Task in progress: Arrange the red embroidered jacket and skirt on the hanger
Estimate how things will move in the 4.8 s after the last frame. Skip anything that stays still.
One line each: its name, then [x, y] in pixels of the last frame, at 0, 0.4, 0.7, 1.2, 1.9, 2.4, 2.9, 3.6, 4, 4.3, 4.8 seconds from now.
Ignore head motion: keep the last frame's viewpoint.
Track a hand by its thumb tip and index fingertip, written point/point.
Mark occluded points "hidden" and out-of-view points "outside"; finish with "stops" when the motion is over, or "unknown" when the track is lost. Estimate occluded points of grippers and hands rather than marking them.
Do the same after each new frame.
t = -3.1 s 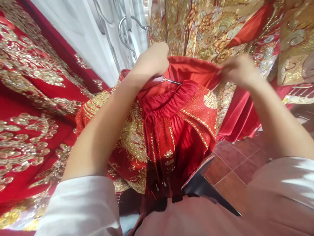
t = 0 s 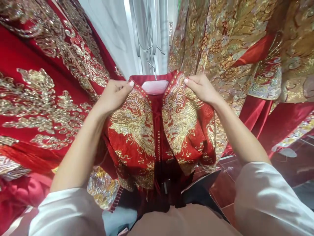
red gold-embroidered jacket: [157, 131] [159, 130] [159, 135] [157, 133] [155, 129] [158, 120] [159, 124] [160, 130] [160, 131] [161, 131] [161, 128]
left hand: [136, 85]/[130, 99] [129, 84]/[123, 100] [119, 101]/[118, 99] [141, 153]/[142, 144] [160, 166]/[159, 157] [141, 181]/[141, 182] [150, 190]/[151, 185] [170, 189]/[169, 188] [169, 187]/[167, 182] stops
right hand: [183, 81]/[193, 89] [182, 83]/[191, 93] [199, 94]/[198, 103] [190, 154]/[188, 148] [168, 157]/[167, 153] [192, 169]/[192, 168] [190, 183]/[191, 178] [174, 191]/[176, 183] [171, 190]/[175, 181] [171, 187]/[174, 180] [170, 186]/[172, 189]

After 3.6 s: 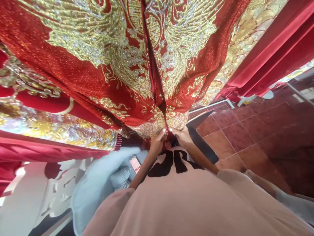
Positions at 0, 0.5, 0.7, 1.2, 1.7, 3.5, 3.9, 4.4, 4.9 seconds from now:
red gold-embroidered jacket: [147, 62] [147, 64] [148, 64] [148, 62] [149, 57] [134, 57] [137, 61] [146, 70] [143, 70]
left hand: [165, 129]/[164, 129] [164, 128]/[161, 125] [164, 128]/[160, 124] [163, 127]/[161, 126] [160, 124]/[159, 124] [163, 121]/[161, 120] [154, 118]/[155, 117] [156, 118]/[158, 123] [156, 123]/[157, 125]
right hand: [170, 130]/[171, 124] [166, 129]/[169, 123] [167, 127]/[169, 122] [165, 127]/[167, 130] [161, 123]/[162, 127] outside outside/[146, 18] unknown

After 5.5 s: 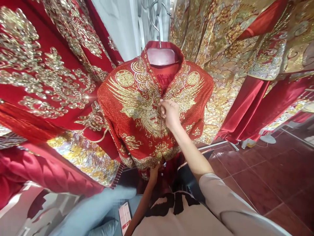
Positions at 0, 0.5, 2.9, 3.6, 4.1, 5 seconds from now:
red gold-embroidered jacket: [156, 115] [155, 113] [198, 181] stops
red pleated embroidered skirt: [167, 174] [167, 174] [162, 119] [165, 120] [166, 119] [173, 125]
left hand: [160, 161]/[162, 163] [147, 160]/[151, 157] [158, 115]/[157, 117] [156, 106]/[144, 101] [160, 151]/[158, 155] [156, 119]/[146, 124]
right hand: [160, 100]/[160, 108] [174, 157]/[178, 165] [196, 159]/[198, 163] [170, 92]/[161, 86] [172, 93]/[164, 89] [171, 119]/[174, 121]

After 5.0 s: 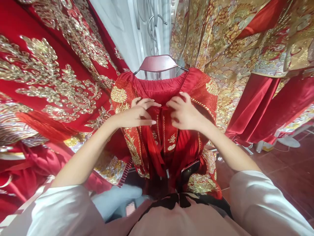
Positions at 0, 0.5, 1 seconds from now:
left hand: [155, 122]/[147, 126] [156, 106]/[155, 112] [155, 108]/[156, 113]
right hand: [171, 121]/[174, 123] [162, 126]/[157, 121] [158, 114]/[157, 116]

